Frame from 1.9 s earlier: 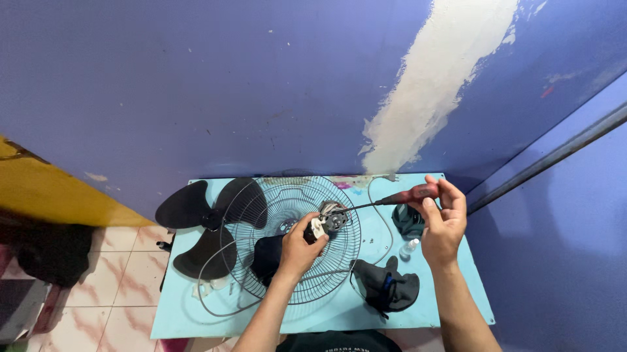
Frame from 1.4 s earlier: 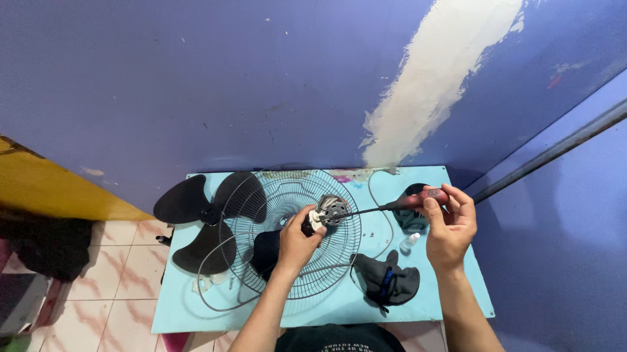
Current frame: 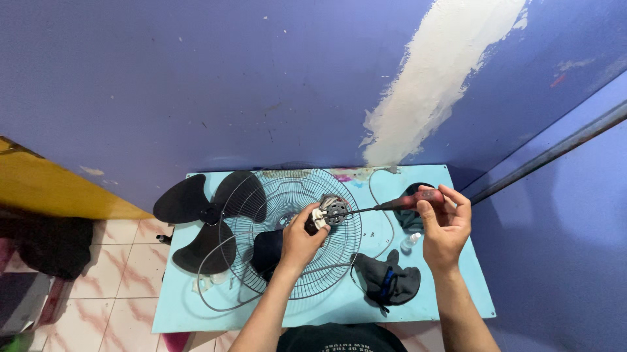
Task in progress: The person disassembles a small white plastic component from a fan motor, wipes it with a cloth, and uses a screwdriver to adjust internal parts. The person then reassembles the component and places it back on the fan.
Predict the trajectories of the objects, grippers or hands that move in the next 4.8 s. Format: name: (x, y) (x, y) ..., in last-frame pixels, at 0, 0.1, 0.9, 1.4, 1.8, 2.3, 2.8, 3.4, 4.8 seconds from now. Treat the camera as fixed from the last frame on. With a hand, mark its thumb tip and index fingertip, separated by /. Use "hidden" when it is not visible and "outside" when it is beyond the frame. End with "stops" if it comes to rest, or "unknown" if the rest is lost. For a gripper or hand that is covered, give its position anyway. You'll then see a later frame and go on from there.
left hand: (328, 225)/(319, 201) (327, 226)/(318, 202) (325, 228)/(316, 202) (328, 229)/(319, 204) (327, 231)/(318, 206) (326, 232)/(318, 209) (326, 233)/(317, 209) (325, 235)/(315, 211) (320, 234)/(309, 210)
right hand: (423, 205)/(440, 189) (423, 204)/(439, 190) (430, 203)/(438, 195) (436, 200)/(443, 187) (432, 201)/(440, 190) (425, 204)/(436, 189) (423, 208)/(434, 194) (424, 206)/(432, 195) (420, 211)/(432, 198)

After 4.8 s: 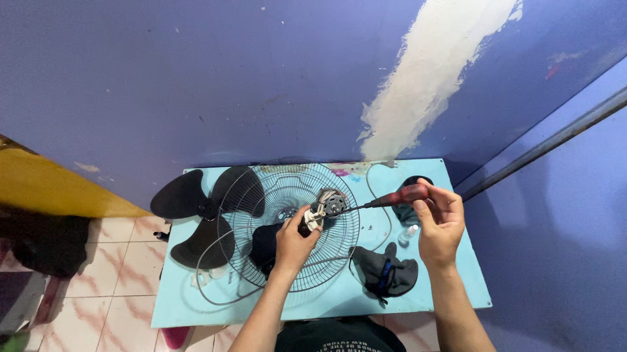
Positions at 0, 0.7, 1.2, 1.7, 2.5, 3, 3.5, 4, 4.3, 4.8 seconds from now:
red-handled screwdriver: (379, 202) (381, 205) (385, 207) (394, 235) (389, 240) stops
small white plastic gearbox: (311, 221) (311, 222) (313, 221) (322, 220) (347, 221) (361, 226) (363, 228) (366, 229) (372, 229) (405, 226)
left hand: (319, 228)/(308, 205) (320, 229)/(309, 204) (323, 227)/(312, 203) (334, 228)/(322, 207) (357, 230)/(350, 211) (350, 226)/(349, 208) (356, 228)/(348, 225) (360, 228)/(353, 225) (359, 223)/(353, 223) (364, 235)/(366, 232)
right hand: (418, 204)/(429, 191) (417, 202)/(429, 187) (420, 204)/(432, 188) (394, 249)/(405, 246) (367, 255)/(372, 232) (358, 242)/(365, 212) (361, 245)/(367, 216) (365, 245)/(371, 216) (369, 243)/(377, 216) (403, 240)/(408, 215)

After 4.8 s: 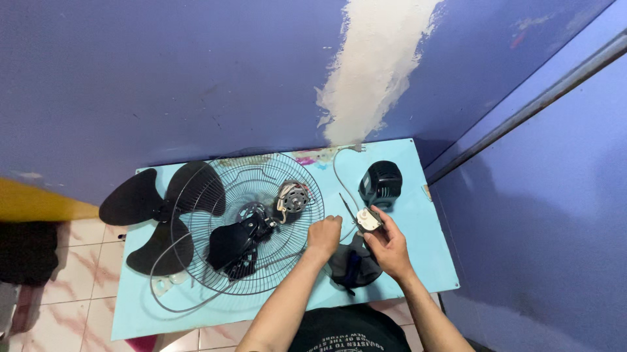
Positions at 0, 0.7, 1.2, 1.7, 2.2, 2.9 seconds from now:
small white plastic gearbox: (368, 220) (377, 217) (360, 222) (350, 229) (381, 213) (397, 201)
left hand: (334, 228)/(336, 225) (359, 207)/(363, 202) (353, 211)/(344, 210) (344, 215)/(341, 213) (345, 207)/(341, 207) (355, 217)/(344, 218)
right hand: (366, 235)/(372, 208) (381, 230)/(378, 206) (365, 237)/(360, 210) (357, 244)/(356, 226) (389, 228)/(386, 216) (401, 217)/(404, 196)

